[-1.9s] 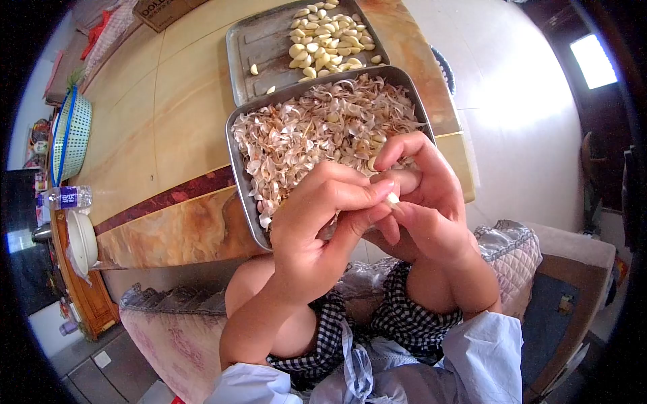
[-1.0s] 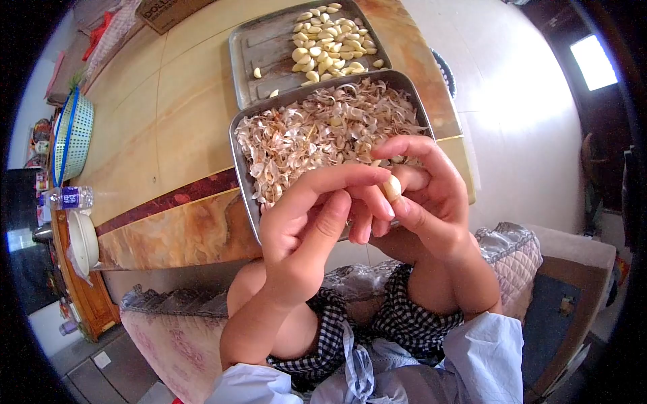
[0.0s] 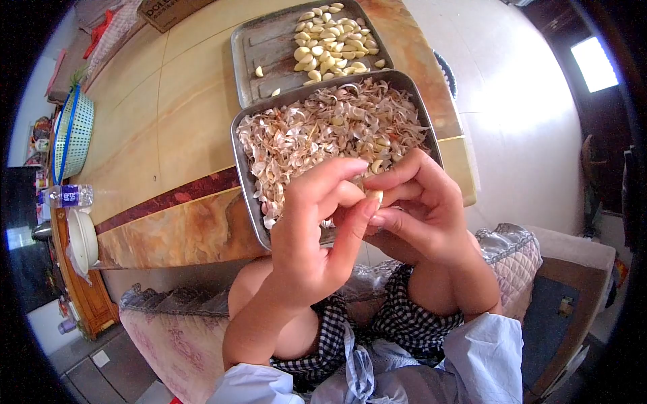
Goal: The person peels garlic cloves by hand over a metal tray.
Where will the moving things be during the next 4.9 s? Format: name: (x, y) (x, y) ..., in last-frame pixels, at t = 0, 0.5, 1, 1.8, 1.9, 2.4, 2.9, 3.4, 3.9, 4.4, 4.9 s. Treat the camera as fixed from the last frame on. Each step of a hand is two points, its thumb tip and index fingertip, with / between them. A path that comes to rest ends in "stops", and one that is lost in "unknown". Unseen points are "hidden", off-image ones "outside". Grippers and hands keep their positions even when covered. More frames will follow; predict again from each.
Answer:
small pale garlic clove: (375, 198) (403, 181) (406, 201) (375, 217) (373, 226) hidden hidden hidden hidden hidden hidden
left hand: (373, 203)/(357, 161) (336, 194)/(337, 143) (340, 173)/(337, 172) (370, 206)/(360, 191) (353, 191)/(347, 180) (351, 142)/(345, 146) (292, 146)/(312, 114) (297, 182)/(307, 156) (299, 181)/(296, 162) (290, 208)/(306, 197) (295, 200)/(307, 177)
right hand: (375, 211)/(376, 173) (418, 188)/(394, 148) (425, 206)/(390, 158) (376, 221)/(390, 188) (373, 228)/(388, 188) (374, 160)/(362, 152) (417, 137)/(412, 120) (352, 183)/(336, 175) (336, 202)/(329, 191) (362, 206)/(340, 206) (384, 180)/(365, 176)

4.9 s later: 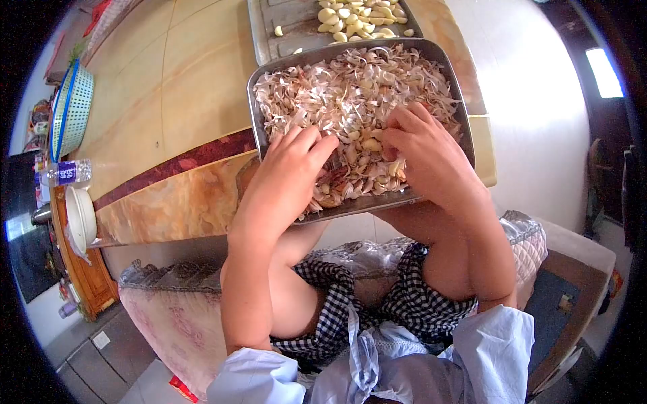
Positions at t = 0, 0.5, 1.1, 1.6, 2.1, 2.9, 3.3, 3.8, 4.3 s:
garlic clove with brownish skin: hidden hidden hidden hidden hidden (388, 120) (386, 134) (395, 147) (383, 128)
left hand: (316, 167)/(331, 142) (318, 149)/(321, 134) (340, 183)/(350, 166) (328, 168)/(339, 151) (327, 142)/(331, 125) (381, 139)/(374, 92) (378, 144)/(379, 117) (379, 144)/(376, 141) (386, 133)/(372, 107)
right hand: (413, 151)/(393, 145) (371, 158)/(363, 148) (386, 175)/(375, 165) (387, 163)/(378, 156) (365, 181)/(352, 172) (399, 116)/(388, 111) (400, 124)/(392, 136) (392, 152)/(380, 124) (391, 119)/(395, 110)

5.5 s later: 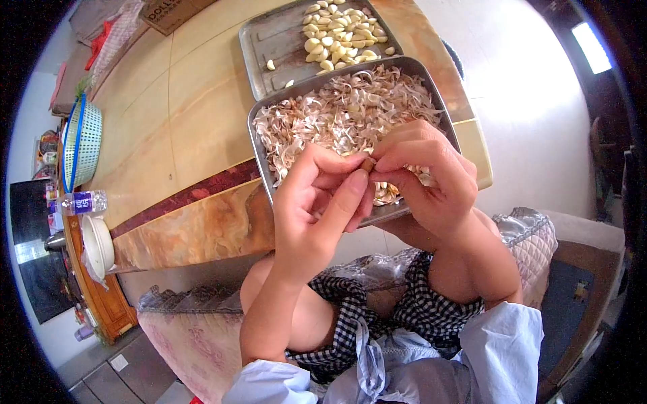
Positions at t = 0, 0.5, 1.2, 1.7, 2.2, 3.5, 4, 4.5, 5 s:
garlic clove with brownish skin: (368, 165) (359, 170) (366, 171) (368, 172) (373, 179) (367, 182) (377, 179) (352, 170) (370, 186)
left hand: (361, 178)/(361, 162) (355, 178)/(354, 175) (363, 183)/(349, 170) (352, 179)/(358, 171) (359, 188)/(356, 179) (369, 188)/(358, 164) (381, 188)/(374, 175) (367, 174)/(351, 160) (364, 185)/(359, 176)
right hand: (374, 169)/(383, 156) (377, 186)/(363, 151) (380, 173)/(373, 154) (379, 180)/(381, 168) (380, 183)/(380, 175) (381, 180)/(390, 164) (391, 177)/(395, 165) (434, 174)/(451, 157) (382, 189)/(397, 165)

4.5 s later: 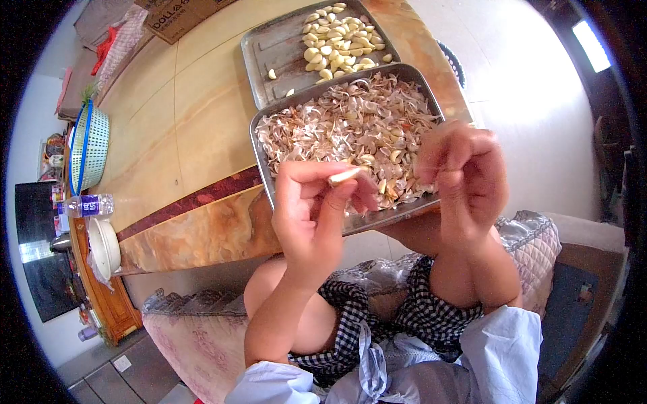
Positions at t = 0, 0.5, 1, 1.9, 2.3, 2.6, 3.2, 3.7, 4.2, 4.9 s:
garlic clove with brownish skin: (344, 177) (362, 192) (367, 193) (362, 191) (380, 215) (382, 201) (367, 194) (372, 199) (373, 198) (367, 199)
left hand: (357, 180)/(342, 168) (358, 190)/(353, 182) (360, 194)/(357, 192) (362, 195)/(353, 180) (376, 217)/(370, 202) (380, 201)/(375, 181) (378, 200)/(364, 181) (366, 195)/(359, 197) (365, 196)/(357, 198) (357, 196)/(355, 192)
right hand: (420, 179)/(437, 162) (373, 194)/(384, 171) (387, 190)/(410, 188) (383, 194)/(388, 182) (397, 206)/(410, 203) (406, 190)/(419, 188) (403, 137)/(407, 117) (390, 210)/(383, 184) (398, 222)/(384, 188) (384, 204)/(382, 185)

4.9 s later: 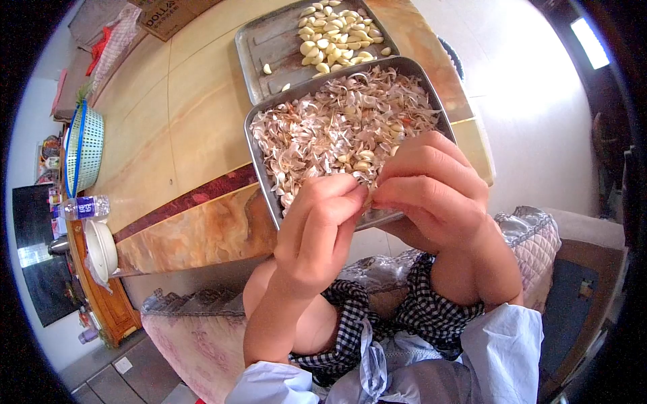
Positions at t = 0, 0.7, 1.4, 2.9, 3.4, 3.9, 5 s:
garlic clove with brownish skin: (368, 198) (356, 186) (376, 203) hidden (352, 188) (374, 216) (385, 234)
left hand: (357, 194)/(356, 191) (356, 191)/(349, 180) (362, 207)/(363, 192) (375, 198)/(372, 191) (359, 192)/(348, 178) (379, 223)/(366, 200) (381, 232)/(373, 224)
right hand: (386, 202)/(384, 183) (399, 217)/(389, 188) (392, 208)/(385, 180) (395, 212)/(388, 177) (405, 194)/(396, 165) (389, 213)/(397, 192) (407, 240)/(402, 206)

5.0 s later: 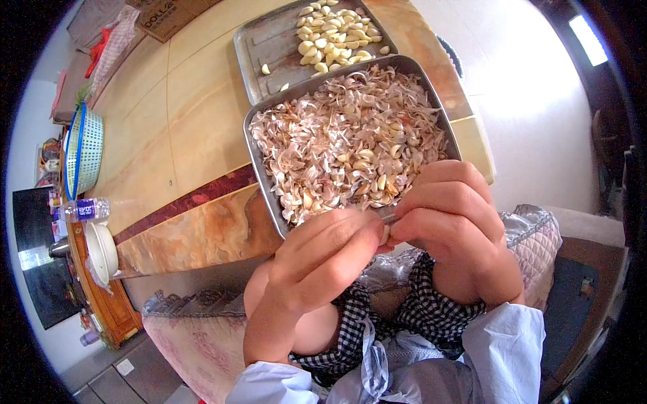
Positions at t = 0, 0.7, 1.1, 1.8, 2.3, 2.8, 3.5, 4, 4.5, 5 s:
garlic clove with brownish skin: (384, 233) (386, 247) (387, 202) (382, 194) (380, 190) (401, 164) (414, 155) hidden hidden hidden
left hand: (380, 232)/(371, 223) (404, 255)/(360, 224) (389, 207)/(358, 177) (373, 205)/(364, 197) (373, 194)/(363, 190) (370, 188)/(359, 181) (338, 136)/(330, 131) (307, 135)/(294, 146) outside/(314, 391) (265, 389)/(266, 382)
right hand: (406, 239)/(401, 205) (390, 252)/(383, 218) (385, 207)/(389, 183) (388, 195)/(387, 176) (397, 199)/(391, 167) (409, 168)/(401, 148) (426, 151)/(399, 135) (402, 127)/(407, 119) (343, 172)/(319, 162) (327, 154)/(303, 142)

